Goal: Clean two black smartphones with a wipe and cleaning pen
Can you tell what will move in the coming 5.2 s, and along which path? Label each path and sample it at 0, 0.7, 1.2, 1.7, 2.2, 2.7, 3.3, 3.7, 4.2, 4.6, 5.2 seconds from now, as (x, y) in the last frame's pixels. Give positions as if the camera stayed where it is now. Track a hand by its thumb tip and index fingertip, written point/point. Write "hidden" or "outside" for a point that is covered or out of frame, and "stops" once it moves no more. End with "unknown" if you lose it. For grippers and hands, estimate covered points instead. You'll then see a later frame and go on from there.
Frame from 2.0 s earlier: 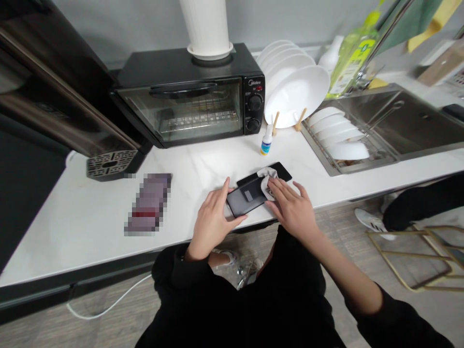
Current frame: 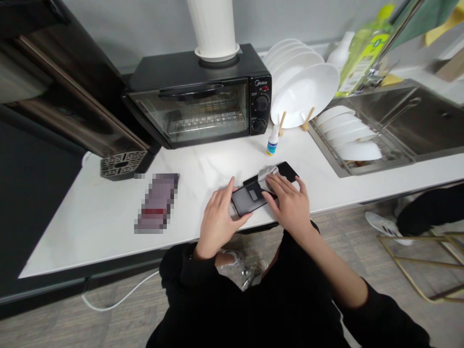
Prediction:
white cleaning wipe: (268, 178) (241, 201) (265, 179) (250, 191) (268, 175) (246, 192) (266, 174) (261, 181) (262, 179) (254, 184) (250, 182)
right hand: (258, 198)/(260, 182) (237, 226)/(239, 202) (252, 209)/(254, 187) (251, 210)/(250, 192) (253, 204)/(256, 184) (242, 220)/(244, 196) (253, 201)/(255, 184) (250, 205)/(252, 188) (243, 207)/(248, 186) (242, 215)/(244, 192) (243, 209)/(242, 194)

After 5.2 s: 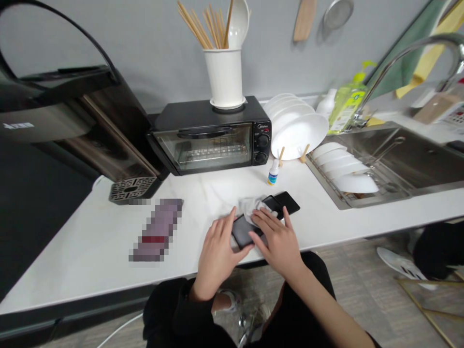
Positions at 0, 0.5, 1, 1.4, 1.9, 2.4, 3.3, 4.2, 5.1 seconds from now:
black smartphone with glossy dark grey back: (256, 223) (255, 223) (258, 222) (259, 220) (258, 220) (259, 220) (266, 229) stops
white cleaning wipe: (253, 209) (258, 211) (242, 226) (259, 210) (251, 215) (242, 227) (236, 234) (270, 222) (274, 219)
left hand: (246, 240)/(235, 205) (246, 240)/(235, 206) (245, 239)/(236, 205) (249, 241)/(236, 205) (249, 241)/(236, 205) (245, 239)/(237, 211) (237, 240)/(240, 244) (246, 239)/(246, 234) (247, 239)/(248, 234)
right hand: (246, 238)/(245, 221) (246, 241)/(247, 219) (239, 254)/(240, 226) (246, 239)/(248, 218) (250, 240)/(249, 219) (246, 255)/(238, 239) (236, 259)/(236, 228) (264, 223)/(266, 206) (262, 231)/(266, 212)

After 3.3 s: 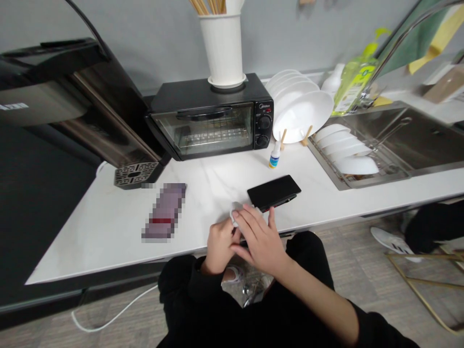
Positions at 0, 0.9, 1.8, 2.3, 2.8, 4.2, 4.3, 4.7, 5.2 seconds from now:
white cleaning wipe: (239, 215) (271, 203) (276, 200) (280, 196) (272, 200) (241, 208) (248, 215) (245, 214) (244, 211)
left hand: (240, 220)/(243, 224) (248, 220)/(249, 215) (249, 219)/(250, 215) (252, 219)/(252, 214) (252, 220)/(255, 214) unknown
right hand: (239, 236)/(239, 209) (266, 203)/(267, 189) (264, 211)/(268, 194) (268, 210)/(273, 194) (269, 206)/(270, 204) (227, 245)/(230, 212) (241, 231)/(243, 205) (232, 237)/(237, 208) (232, 235)/(236, 206)

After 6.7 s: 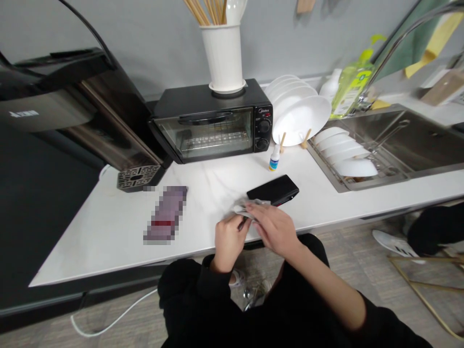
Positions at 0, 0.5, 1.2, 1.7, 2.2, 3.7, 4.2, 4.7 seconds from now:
white cleaning wipe: (250, 209) (247, 208) (255, 204) (255, 207) (243, 217) (242, 219) (249, 214) (250, 213)
left hand: (248, 217)/(249, 221) (243, 221)/(246, 224) (248, 216)/(248, 222) (248, 216)/(249, 221) (244, 219)/(248, 220) (245, 223)/(244, 231) stops
right hand: (251, 227)/(243, 207) (232, 243)/(231, 215) (257, 213)/(259, 195) (255, 219)/(257, 201) (249, 224)/(248, 204) (234, 247)/(232, 215) (234, 251)/(239, 212) (231, 256)/(233, 219)

